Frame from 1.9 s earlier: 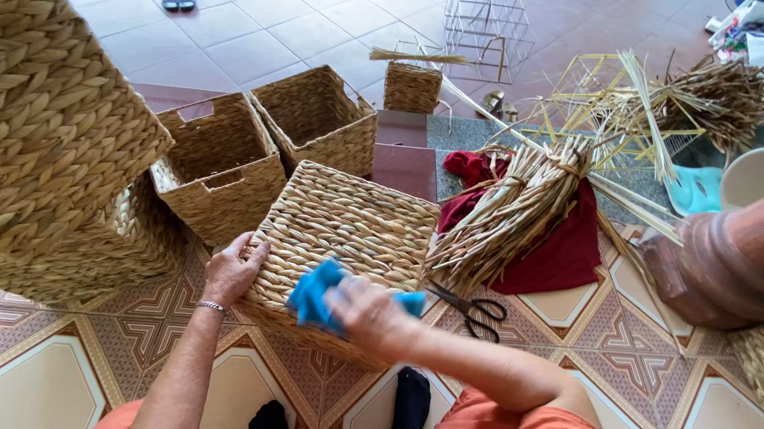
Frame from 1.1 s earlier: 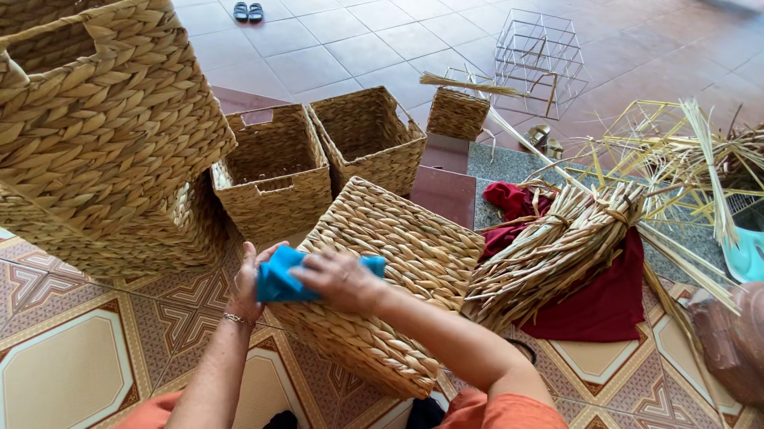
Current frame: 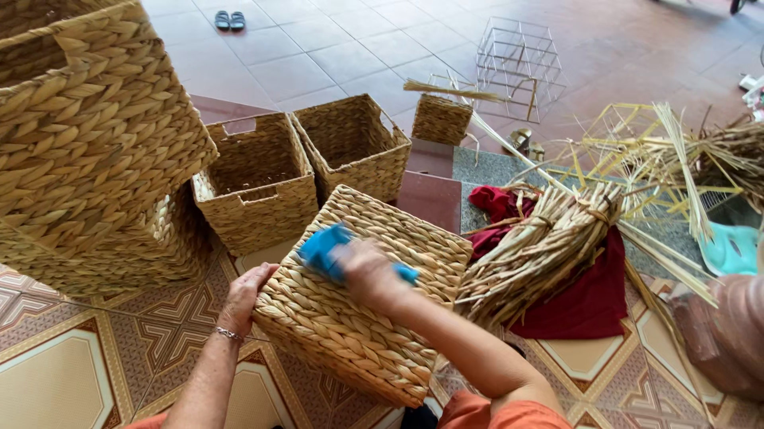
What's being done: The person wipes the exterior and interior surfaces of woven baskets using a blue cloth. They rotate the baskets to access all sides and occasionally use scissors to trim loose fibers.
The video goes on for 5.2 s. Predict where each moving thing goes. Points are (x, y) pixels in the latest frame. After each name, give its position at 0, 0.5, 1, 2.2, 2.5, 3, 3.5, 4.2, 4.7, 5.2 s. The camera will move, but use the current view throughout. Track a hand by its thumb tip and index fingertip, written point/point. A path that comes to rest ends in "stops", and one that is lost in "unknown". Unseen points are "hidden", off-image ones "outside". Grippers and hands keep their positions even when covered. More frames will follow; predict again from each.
woven square basket with handle slots: (362, 292) (357, 278) (376, 280) (410, 264) (410, 255) (421, 278) (424, 287) (422, 283) (429, 272) (417, 291)
blue cloth: (334, 253) (423, 214) (467, 224) (468, 247) (402, 254) (467, 199) (434, 186) (428, 204) (354, 285) (477, 228)
left hand: (265, 263)/(281, 264) (261, 285)/(278, 293) (279, 278)/(292, 283) (345, 256)/(316, 229) (336, 247)/(317, 237) (341, 257)/(327, 248) (319, 255)/(326, 257) (315, 254)/(326, 248) (314, 247)/(333, 246) (342, 266)/(325, 261)
right hand: (359, 264)/(346, 256) (444, 227)/(434, 202) (463, 231)/(465, 211) (492, 250)/(474, 244) (417, 275)/(409, 259) (477, 213)/(479, 201) (452, 195)/(445, 185) (445, 211)/(436, 203) (381, 294)/(357, 280) (476, 229)/(478, 214)

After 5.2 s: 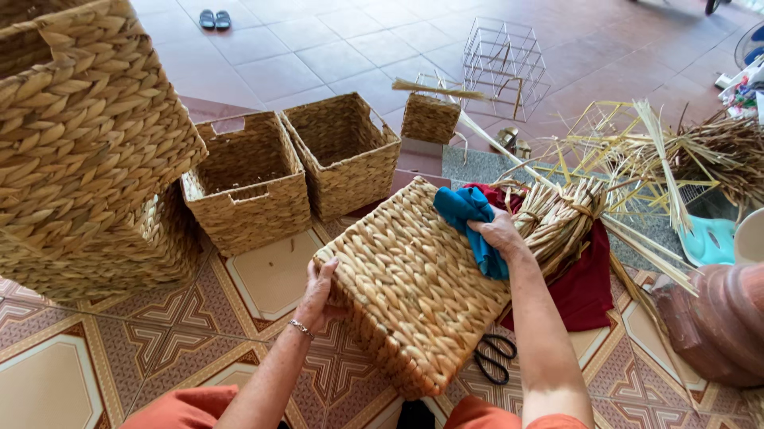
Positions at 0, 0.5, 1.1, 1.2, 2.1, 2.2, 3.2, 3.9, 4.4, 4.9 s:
woven square basket with handle slots: (412, 284) (401, 256) (437, 269) (434, 270) (429, 278) (432, 278) (442, 281) (435, 274) (426, 275) (423, 294)
blue cloth: (469, 220) (511, 235) (408, 278) (407, 271) (482, 246) (496, 241) (344, 262) (329, 254) (495, 207) (503, 214)
left hand: (337, 259)/(320, 256) (349, 261)/(314, 228) (417, 316)/(383, 263) (415, 314)/(376, 259) (422, 350)/(398, 288) (417, 358)/(400, 295) (391, 332)/(349, 284) (386, 328)/(351, 279) (354, 263)/(329, 249) (351, 256)/(307, 227)
right hand: (468, 222)/(469, 207) (504, 238)/(505, 229) (410, 306)/(415, 275) (418, 296)/(415, 270) (481, 247)/(492, 235) (490, 241)/(506, 230) (367, 272)/(357, 254) (346, 254)/(341, 248) (489, 196)/(494, 191) (494, 221)/(502, 207)

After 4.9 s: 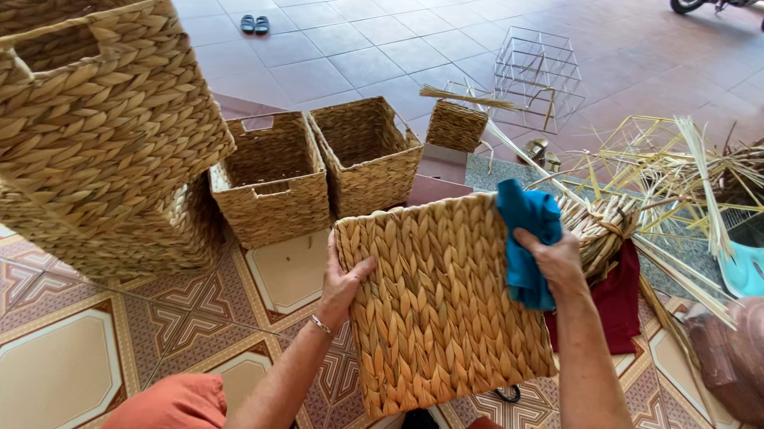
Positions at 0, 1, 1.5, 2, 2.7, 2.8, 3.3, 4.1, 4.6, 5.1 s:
woven square basket with handle slots: (442, 304) (434, 264) (440, 266) (442, 268) (446, 271) (434, 268) (399, 266) (356, 286) (370, 284) (380, 283)
blue cloth: (528, 232) (413, 290) (398, 275) (488, 208) (478, 206) (508, 218) (501, 225) (361, 370) (448, 285) (378, 364)
left hand: (375, 261)/(335, 230) (427, 381)/(383, 315) (432, 381)/(390, 310) (436, 382)/(401, 311) (432, 379)/(406, 316) (433, 376)/(405, 314) (339, 309)/(317, 270) (317, 343)/(310, 291) (320, 294)/(344, 257) (345, 301)/(351, 261)
right hand: (518, 238)/(527, 225) (438, 303)/(430, 291) (417, 290)/(410, 277) (487, 213)/(503, 205) (489, 208)/(496, 202) (512, 219)/(527, 212) (503, 218)/(496, 212) (370, 384)/(353, 360) (426, 285)/(429, 280) (382, 407)/(372, 378)

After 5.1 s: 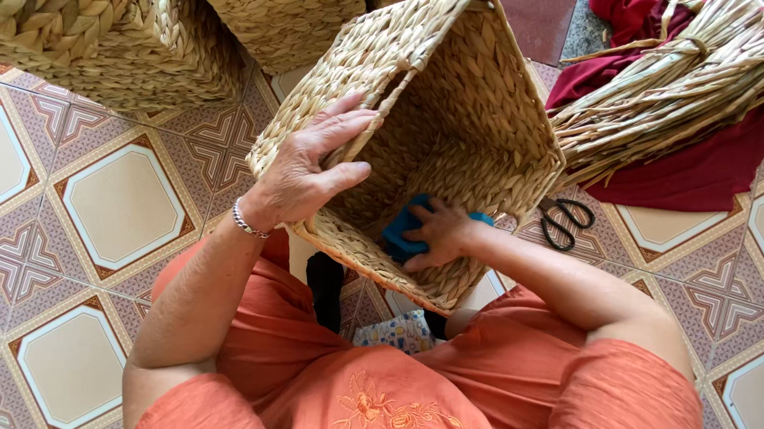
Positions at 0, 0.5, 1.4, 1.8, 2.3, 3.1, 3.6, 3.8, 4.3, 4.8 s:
woven square basket with handle slots: (412, 149) (414, 158) (409, 176) (403, 204) (405, 192) (387, 191) (383, 185) (379, 175) (413, 151) (430, 140)
blue cloth: (414, 226) (486, 153) (365, 236) (442, 149) (402, 165) (396, 153) (469, 178) (461, 111) (499, 170) (430, 173)
left hand: (363, 171)/(373, 116) (355, 177)/(370, 118) (379, 172)/(393, 139) (384, 178)/(396, 125) (369, 157)/(384, 123) (357, 157)/(369, 112) (353, 152)/(367, 112) (357, 150)/(369, 110) (366, 157)/(377, 114) (389, 176)/(401, 131)
right hand: (414, 269)/(408, 238) (456, 165)/(459, 155) (368, 228)/(354, 208) (458, 100)/(442, 96) (413, 126)/(397, 116) (408, 173)/(404, 162) (468, 191)/(474, 190) (464, 128)/(450, 116) (490, 184)/(487, 183) (402, 197)/(396, 186)

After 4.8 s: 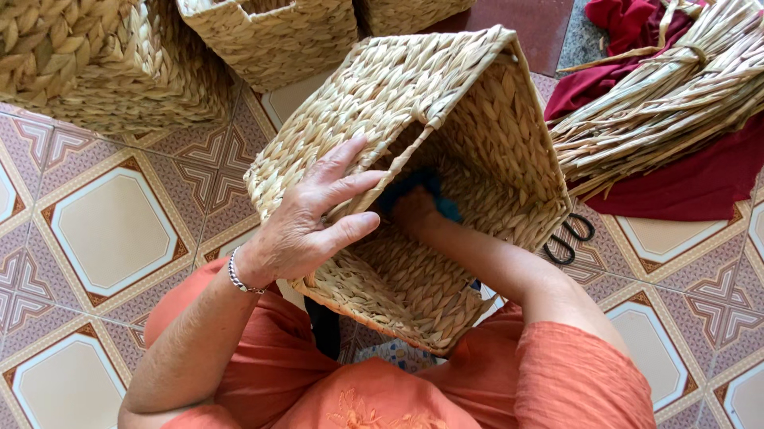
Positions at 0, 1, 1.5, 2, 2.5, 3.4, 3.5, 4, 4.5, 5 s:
woven square basket with handle slots: (408, 185) (412, 216) (412, 220) (405, 230) (409, 233) (391, 235) (394, 237) (380, 232) (375, 226) (386, 200)
blue cloth: (420, 191) (417, 203) (441, 192) (382, 237) (409, 283) (433, 167) (413, 180) (435, 22) (413, 15) (581, 202)
left hand: (369, 222)/(379, 175) (374, 231)/(383, 171) (384, 233)/(395, 179) (381, 233)/(391, 176) (375, 228)/(384, 176) (343, 191)/(332, 135) (357, 215)/(339, 139) (328, 228)/(330, 138) (302, 223)/(321, 138) (295, 206)/(294, 135)
right hand: (393, 216)/(387, 204) (374, 167)/(372, 152) (401, 177)/(405, 167) (376, 164)/(360, 143) (379, 275)/(358, 264) (431, 166)/(444, 118) (409, 185)/(422, 143) (448, 70)/(449, 1) (444, 67)/(420, 13) (580, 202)/(590, 172)

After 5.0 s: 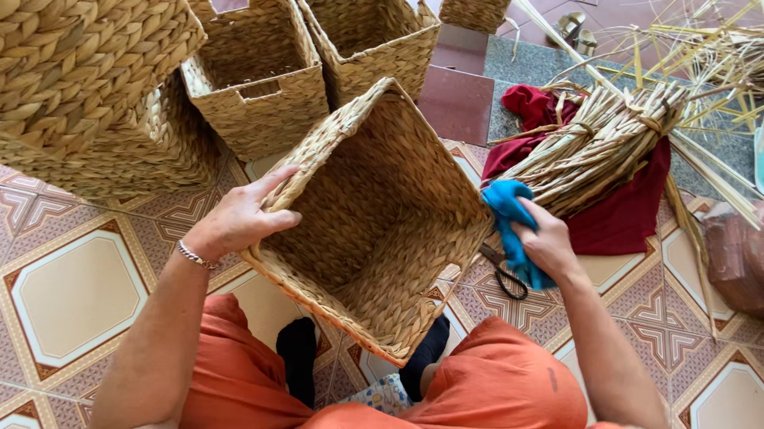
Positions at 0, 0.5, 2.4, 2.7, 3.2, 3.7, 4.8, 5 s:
woven square basket with handle slots: (368, 220) (380, 223) (436, 130) (436, 130) hidden hidden hidden hidden
blue cloth: (516, 224) (481, 311) outside (595, 417) (639, 374) (548, 243) (520, 225) (519, 224)
left hand: (295, 221)/(294, 169) (315, 211)/(342, 160) (477, 177)/(488, 173) (491, 241)/(494, 237) (590, 337)/(593, 318) (550, 252)/(549, 240) (528, 234)/(532, 216) (525, 235)/(530, 215)
right hand: (515, 223)/(519, 201) (470, 298)/(460, 285) outside (587, 410)/(593, 412) (630, 373)/(632, 369) outside (703, 426)/(708, 416) (730, 421)/(719, 410)

